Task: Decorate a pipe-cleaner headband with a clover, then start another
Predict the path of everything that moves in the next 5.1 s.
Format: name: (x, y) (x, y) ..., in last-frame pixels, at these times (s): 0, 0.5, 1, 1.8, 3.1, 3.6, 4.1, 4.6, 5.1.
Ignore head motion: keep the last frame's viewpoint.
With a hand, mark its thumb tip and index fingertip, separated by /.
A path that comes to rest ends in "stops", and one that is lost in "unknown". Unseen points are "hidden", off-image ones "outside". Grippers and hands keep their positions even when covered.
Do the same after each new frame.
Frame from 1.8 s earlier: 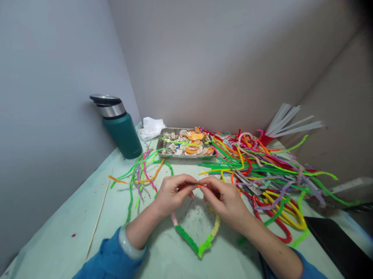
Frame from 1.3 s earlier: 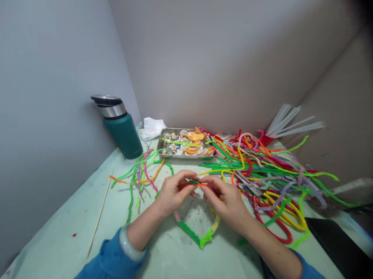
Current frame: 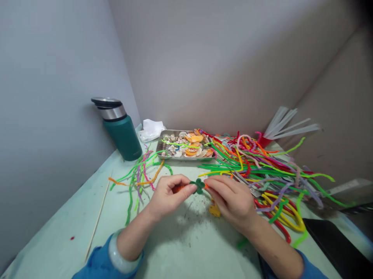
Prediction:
multicolored pipe-cleaner headband with green clover: (198, 187) (193, 190) (193, 203) (191, 210) (188, 209) stops
yellow hot glue gun: (216, 209) (216, 209) (216, 209) (216, 209) (216, 209) (216, 209) (216, 209) (216, 209) (233, 203)
left hand: (196, 186)/(190, 193) (179, 165)/(183, 175) (188, 177)/(186, 181) (188, 181)/(184, 186) (184, 181)/(185, 186) (186, 182)/(189, 181) (197, 188)/(200, 189) (193, 182)/(190, 182) (196, 183)/(193, 181)
right hand: (211, 190)/(203, 184) (210, 179)/(209, 182) (219, 176)/(217, 181) (210, 174)/(208, 177) (207, 182)/(205, 185) (207, 186)/(206, 188) (200, 184)/(198, 190) (219, 192)/(217, 190) (235, 210)/(230, 193)

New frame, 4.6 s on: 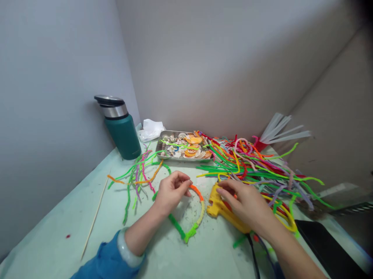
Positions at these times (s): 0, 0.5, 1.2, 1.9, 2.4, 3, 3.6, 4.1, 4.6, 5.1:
yellow hot glue gun: (224, 210) (231, 202) (231, 197) (229, 201) (230, 202) (230, 202) (229, 203) (235, 200) (227, 207) (228, 207)
right hand: (216, 192)/(215, 190) (232, 210)/(227, 193) (221, 206)/(215, 205) (217, 212)/(214, 210) (217, 212)/(214, 210) (217, 212)/(216, 214) (216, 212)/(217, 215) (221, 209)/(220, 203) (215, 218)/(211, 212) (215, 217)/(212, 212)

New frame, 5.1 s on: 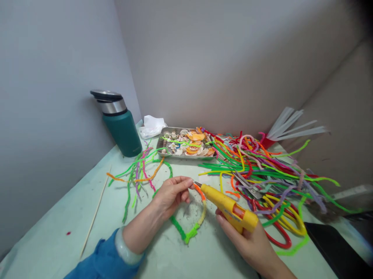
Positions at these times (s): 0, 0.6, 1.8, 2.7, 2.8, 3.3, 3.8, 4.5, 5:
multicolored pipe-cleaner headband with green clover: (187, 211) (187, 211) (187, 211) (187, 211) (187, 211) (187, 211) (187, 211) (185, 204) (185, 203)
yellow hot glue gun: (231, 208) (232, 209) (230, 210) (231, 210) (230, 209) (225, 204) (218, 211) (210, 217) (210, 217)
small pearl bead: (193, 182) (194, 182) (193, 183) (194, 183) (193, 183) (193, 181) (188, 178) (178, 168) (180, 172)
left hand: (193, 180)/(194, 183) (194, 182)/(196, 183) (194, 182)/(194, 182) (194, 183)/(194, 183) (194, 182)/(194, 183) (194, 181)/(194, 181) (189, 177)/(189, 176) (178, 168)/(177, 169) (181, 173)/(179, 175)

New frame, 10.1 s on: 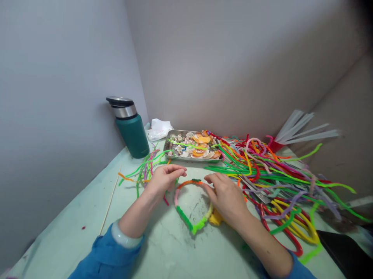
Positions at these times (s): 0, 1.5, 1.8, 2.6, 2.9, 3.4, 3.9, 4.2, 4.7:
yellow hot glue gun: (216, 219) (238, 199) (234, 200) (231, 201) (231, 201) (231, 202) (231, 202) (231, 202) (224, 204)
small pearl bead: (185, 171) (190, 176) (192, 178) (193, 179) (193, 179) (194, 179) (193, 179) (194, 179) (191, 177)
left hand: (186, 170)/(186, 171) (190, 176)/(191, 176) (191, 178)/(193, 177) (193, 180)/(193, 179) (193, 180)/(193, 179) (193, 180)/(193, 179) (193, 181)/(193, 180) (193, 180)/(192, 180) (190, 177)/(190, 178)
right hand: (205, 183)/(205, 182) (229, 206)/(218, 205) (224, 209)/(216, 211) (221, 209)/(217, 215) (220, 210)/(217, 215) (220, 211)/(217, 216) (219, 211)/(218, 217) (218, 211)/(218, 218) (223, 213)/(227, 213)

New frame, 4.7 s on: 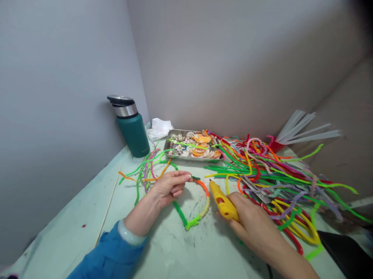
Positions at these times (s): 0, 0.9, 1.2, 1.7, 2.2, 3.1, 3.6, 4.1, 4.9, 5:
multicolored pipe-cleaner headband with green clover: (191, 201) (188, 203) (189, 204) (190, 204) (190, 204) (191, 200) (191, 198) (190, 193) (199, 175) (197, 176)
yellow hot glue gun: (224, 203) (214, 216) stops
small pearl bead: (191, 176) (182, 170) (184, 171) (187, 175) (188, 177) (189, 178) (190, 174) (189, 170) hidden hidden
left hand: (190, 177)/(190, 177) (184, 171)/(182, 171) (185, 172)/(183, 172) (188, 176)/(186, 175) (188, 176)/(187, 178) (189, 178)/(189, 170) (189, 176)/(189, 173) (187, 172)/(185, 175) (200, 178)/(205, 175) (199, 176)/(204, 180)
right hand: (223, 212)/(227, 213) (202, 180)/(204, 183) (204, 183)/(206, 187) (205, 184)/(207, 187) (204, 183)/(207, 187) (206, 181)/(206, 184) (205, 180)/(207, 184) (203, 180)/(204, 184) (200, 181)/(196, 179) (199, 182)/(194, 181)

